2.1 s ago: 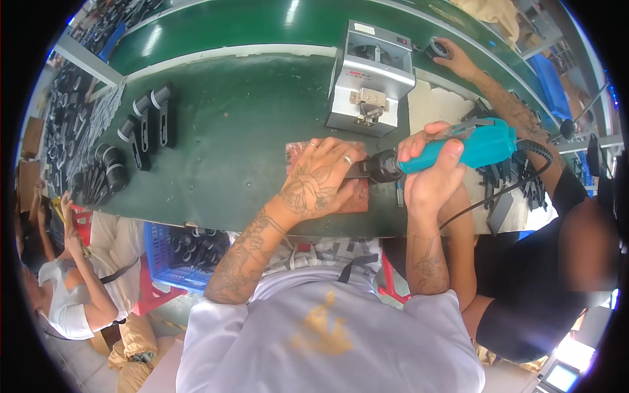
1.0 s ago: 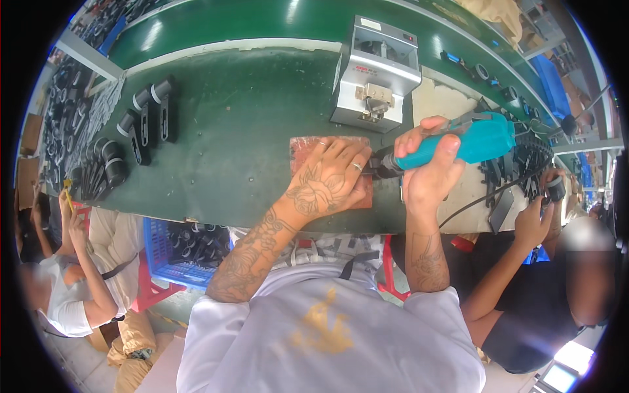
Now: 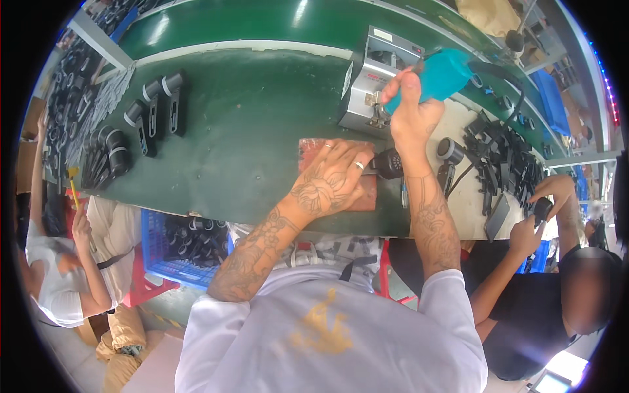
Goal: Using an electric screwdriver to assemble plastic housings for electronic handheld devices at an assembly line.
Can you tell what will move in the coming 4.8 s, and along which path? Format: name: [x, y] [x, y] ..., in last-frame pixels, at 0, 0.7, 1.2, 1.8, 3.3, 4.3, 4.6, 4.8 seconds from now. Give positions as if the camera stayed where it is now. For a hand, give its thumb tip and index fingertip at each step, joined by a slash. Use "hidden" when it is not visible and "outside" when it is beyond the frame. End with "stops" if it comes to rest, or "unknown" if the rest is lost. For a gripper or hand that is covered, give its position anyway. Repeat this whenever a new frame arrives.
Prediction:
teal electric screwdriver: [434, 81] [452, 134] [442, 140] [469, 185] [466, 244] [461, 102] [433, 82] [434, 82]
black handheld fan housing: [383, 165] [381, 166] [375, 166] [387, 181] [200, 104] stops
black handheld fan housing: [448, 161] [448, 161] [448, 161] [448, 161] [455, 154] [387, 169] [380, 170] [378, 169]
left hand: [352, 178]/[369, 154] [352, 183]/[363, 161] [353, 183]/[361, 164] [366, 180]/[371, 159] [453, 186]/[443, 163] [363, 170]/[367, 155] [369, 179]/[371, 156] [369, 178]/[370, 155]
right hand: [409, 71]/[398, 74] [425, 126]/[408, 119] [418, 138]/[403, 140] [456, 185]/[430, 165] [451, 261]/[431, 226] [443, 94]/[419, 82] [411, 75]/[401, 75] [410, 75]/[399, 77]

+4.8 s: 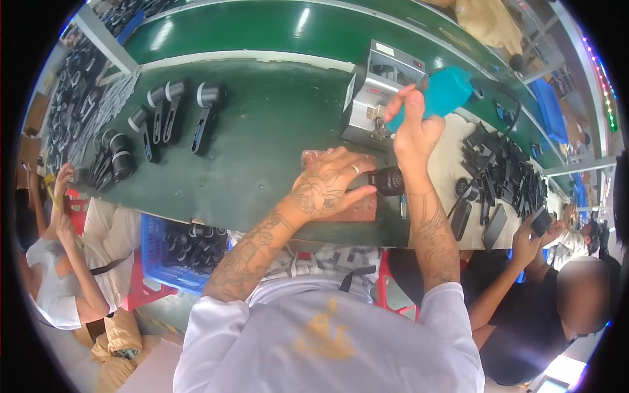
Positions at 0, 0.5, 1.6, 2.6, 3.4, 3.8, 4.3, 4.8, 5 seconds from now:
teal electric screwdriver: [436, 97] [445, 138] [479, 182] [477, 219] [461, 161] [465, 196] [462, 248] [453, 252] [452, 266]
black handheld fan housing: [381, 182] [379, 180] [392, 183] [363, 170] [350, 181] [352, 175] [373, 194] stops
left hand: [371, 190]/[372, 167] [370, 190]/[371, 166] [369, 201]/[374, 180] [331, 173]/[348, 183] [348, 211]/[346, 199] [344, 191]/[351, 194] [363, 211]/[365, 210] [363, 215]/[363, 210] [362, 216]/[362, 204]
right hand: [414, 90]/[403, 92] [419, 132]/[405, 126] [476, 183]/[448, 144] [484, 240]/[452, 182] [451, 161]/[429, 126] [497, 236]/[455, 141] [473, 300]/[450, 210] [449, 286]/[426, 223] [445, 293]/[423, 235]

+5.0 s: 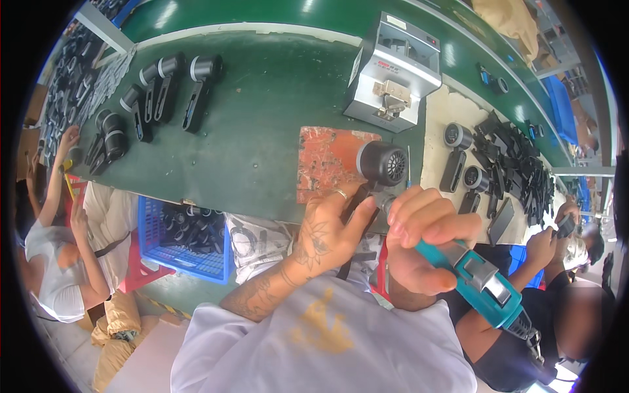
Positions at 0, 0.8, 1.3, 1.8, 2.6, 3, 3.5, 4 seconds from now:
teal electric screwdriver: [462, 270] [479, 249] [477, 240] [480, 236] [477, 260] [480, 262] [467, 260] [455, 270]
black handheld fan housing: [375, 178] [368, 174] [354, 159] [349, 166] [357, 171] [352, 167] [359, 174] [360, 178]
left hand: [364, 201]/[364, 188] [355, 187]/[367, 188] [366, 190]/[355, 175] [360, 186]/[360, 185] [366, 188]/[368, 185] [361, 189]/[357, 179] [371, 201]/[370, 198] [367, 205]/[360, 200]
right hand: [452, 300]/[432, 231] [484, 294]/[477, 216] [489, 273]/[470, 203] [515, 285]/[492, 181] [476, 329]/[480, 241] [483, 328]/[484, 241] [463, 327]/[458, 236] [435, 315]/[435, 243]

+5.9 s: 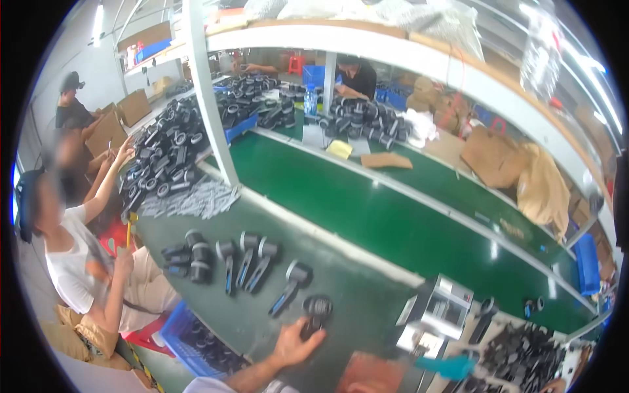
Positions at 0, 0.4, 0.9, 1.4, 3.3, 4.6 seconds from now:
black handheld fan housing: [316, 316] [321, 320] [340, 325] [329, 320] hidden [334, 319]
clear plastic bag of small metal parts: hidden [309, 3] outside [334, 21] [304, 53] [340, 52]
left hand: [323, 333]/[313, 322] [329, 340]/[319, 330] [343, 343]/[336, 326] [337, 336]/[324, 321] [114, 234]/[121, 235] [335, 335]/[324, 326]
right hand: outside/[352, 385] [302, 274]/[301, 262] outside outside [295, 23]/[297, 24] [316, 16]/[314, 15]

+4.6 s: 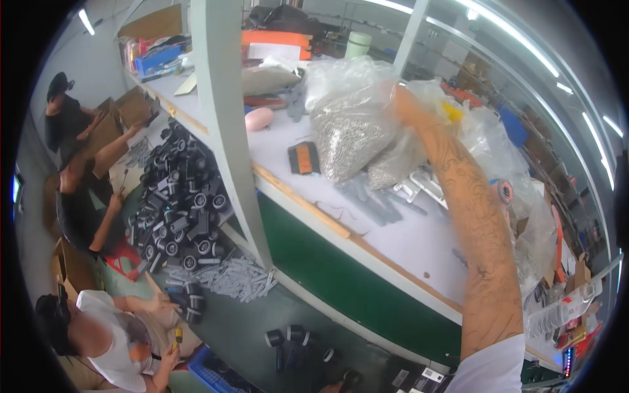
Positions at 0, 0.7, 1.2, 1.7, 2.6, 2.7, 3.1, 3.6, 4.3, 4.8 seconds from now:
black handheld fan housing: [350, 379] [349, 378] [346, 381] [337, 379] outside outside outside outside outside outside
clear plastic bag of small metal parts: [398, 157] [401, 138] hidden hidden hidden hidden hidden hidden hidden hidden
left hand: [352, 392]/[341, 381] [351, 390]/[342, 380] [351, 391]/[344, 383] [341, 390]/[337, 384] outside outside outside outside outside outside
right hand: [385, 105]/[382, 100] [413, 71]/[416, 67] unknown

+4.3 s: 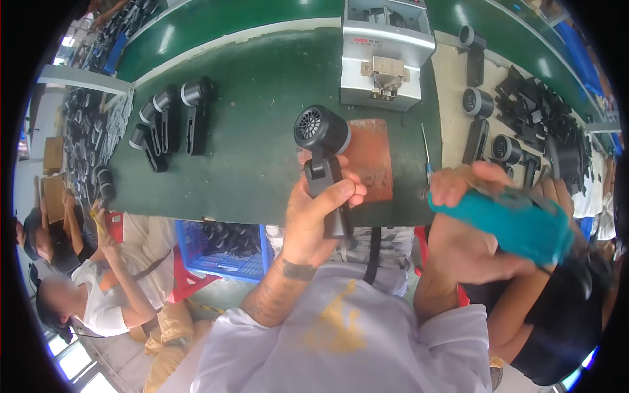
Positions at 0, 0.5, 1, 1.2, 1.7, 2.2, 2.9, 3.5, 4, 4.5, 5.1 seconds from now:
teal electric screwdriver: [501, 218] [482, 278] [469, 286] [474, 286] [476, 290] [463, 314] [450, 302] [452, 305] [484, 300] [470, 240] [477, 234]
black handheld fan housing: [323, 154] [332, 164] [334, 167] [341, 167] [340, 170] [350, 168] [370, 173] [374, 180] [365, 195] [301, 190] [141, 177]
left hand: [347, 185]/[341, 159] [355, 187]/[352, 165] [351, 184]/[356, 164] [359, 186]/[363, 168] [357, 191]/[362, 172] [354, 189]/[367, 176] [374, 211]/[376, 200] [378, 225]/[374, 200] [359, 225]/[352, 199] [285, 234]/[333, 208] [157, 190]/[158, 183]
right hand: [531, 279]/[483, 163] [500, 339]/[506, 249] [485, 348]/[496, 262] [484, 350]/[499, 266] [481, 355]/[499, 273] [468, 383]/[522, 290] [459, 366]/[474, 277] [461, 367]/[466, 291] [514, 353]/[535, 276] [492, 254]/[471, 189] [467, 235]/[460, 184]

